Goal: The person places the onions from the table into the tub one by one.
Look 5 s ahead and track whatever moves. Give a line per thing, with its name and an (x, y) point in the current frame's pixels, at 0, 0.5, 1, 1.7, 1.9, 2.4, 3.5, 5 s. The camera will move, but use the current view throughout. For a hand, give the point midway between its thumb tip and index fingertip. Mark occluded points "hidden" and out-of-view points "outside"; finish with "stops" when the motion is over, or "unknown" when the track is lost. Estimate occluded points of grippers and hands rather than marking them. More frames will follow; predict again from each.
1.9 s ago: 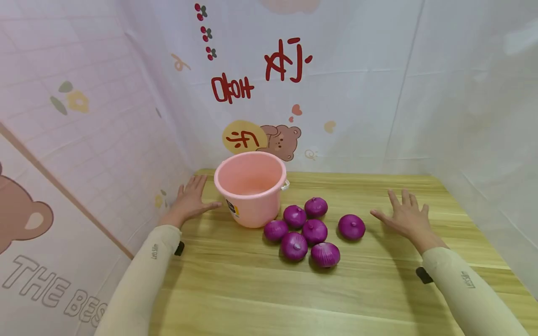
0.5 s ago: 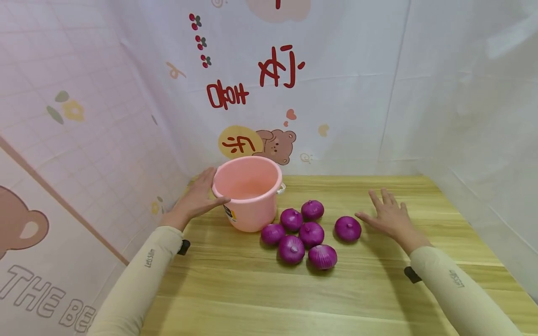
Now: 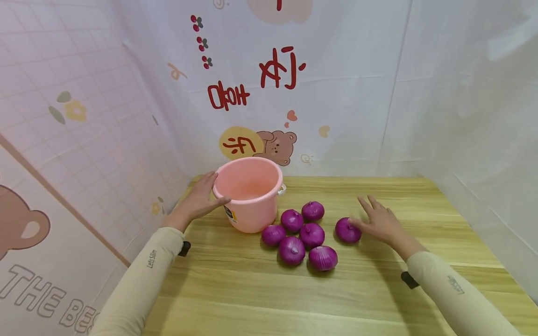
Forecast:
purple onion: (348, 231) (348, 231) (348, 231) (347, 230) (347, 227) (341, 208) (310, 177) (263, 173)
right hand: (357, 210) (352, 221) (352, 229) (350, 230) (350, 227) (344, 209) (313, 177) (262, 174)

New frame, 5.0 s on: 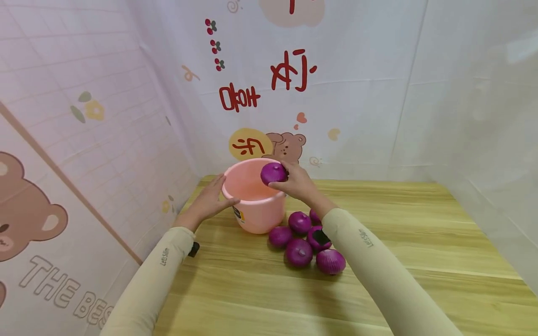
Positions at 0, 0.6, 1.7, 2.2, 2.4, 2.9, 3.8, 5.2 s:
purple onion: (273, 174) (265, 175) (265, 196) stops
purple onion: (314, 216) (314, 216) (314, 216) (314, 216) (314, 216) (314, 216) (314, 216) (321, 204)
right hand: (272, 174) (261, 174) (272, 170) (292, 164) (302, 164) (323, 175) (324, 207) (323, 201)

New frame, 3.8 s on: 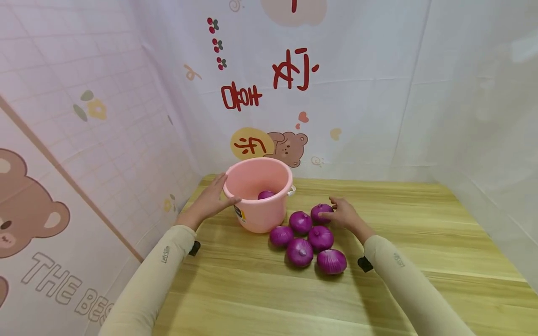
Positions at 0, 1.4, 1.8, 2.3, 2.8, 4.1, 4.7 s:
purple onion: (321, 214) (322, 203) (322, 192) (315, 179) (304, 170) (262, 173) hidden
right hand: (325, 206) (324, 200) (324, 189) (317, 175) (305, 166) (260, 169) (259, 170)

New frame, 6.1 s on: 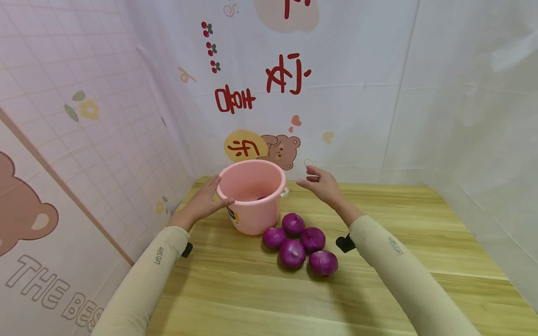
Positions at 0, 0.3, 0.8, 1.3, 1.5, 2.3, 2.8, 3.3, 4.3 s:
purple onion with pale stripes: (323, 263) (323, 263) (323, 263) (323, 263) (323, 263) (323, 263) (322, 263) (321, 264) (322, 247)
right hand: (302, 174) (311, 186) (323, 210) (336, 233) (337, 242) (333, 257) (330, 259) (327, 259) (328, 244)

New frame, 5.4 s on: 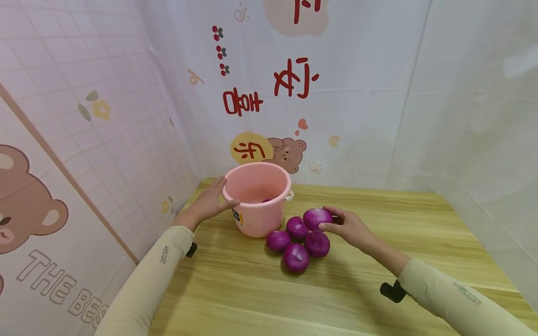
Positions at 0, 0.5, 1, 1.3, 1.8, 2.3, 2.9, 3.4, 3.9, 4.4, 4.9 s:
purple onion with pale stripes: (318, 219) (308, 204) (299, 185) (290, 176) (272, 171) (263, 173) (265, 199) stops
right hand: (322, 218) (314, 202) (303, 183) (293, 174) (274, 168) (264, 170) (268, 170) (278, 167) (300, 168) (317, 180) (324, 194)

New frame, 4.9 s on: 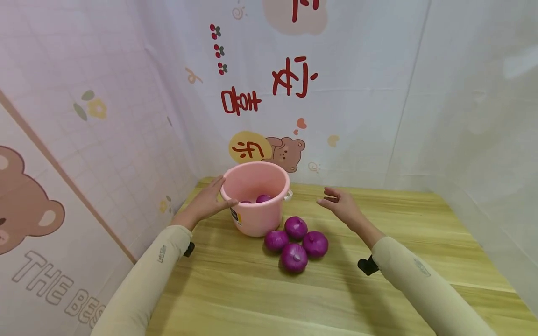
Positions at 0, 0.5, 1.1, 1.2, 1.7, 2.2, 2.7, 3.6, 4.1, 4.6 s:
purple onion: (315, 245) (315, 245) (315, 245) (315, 245) (315, 245) (312, 243) (315, 236) (315, 203) (312, 190) (307, 178)
right hand: (322, 195) (321, 217) (319, 233) (319, 234) (317, 239) (315, 242) (319, 234) (320, 201) (316, 187) (312, 175)

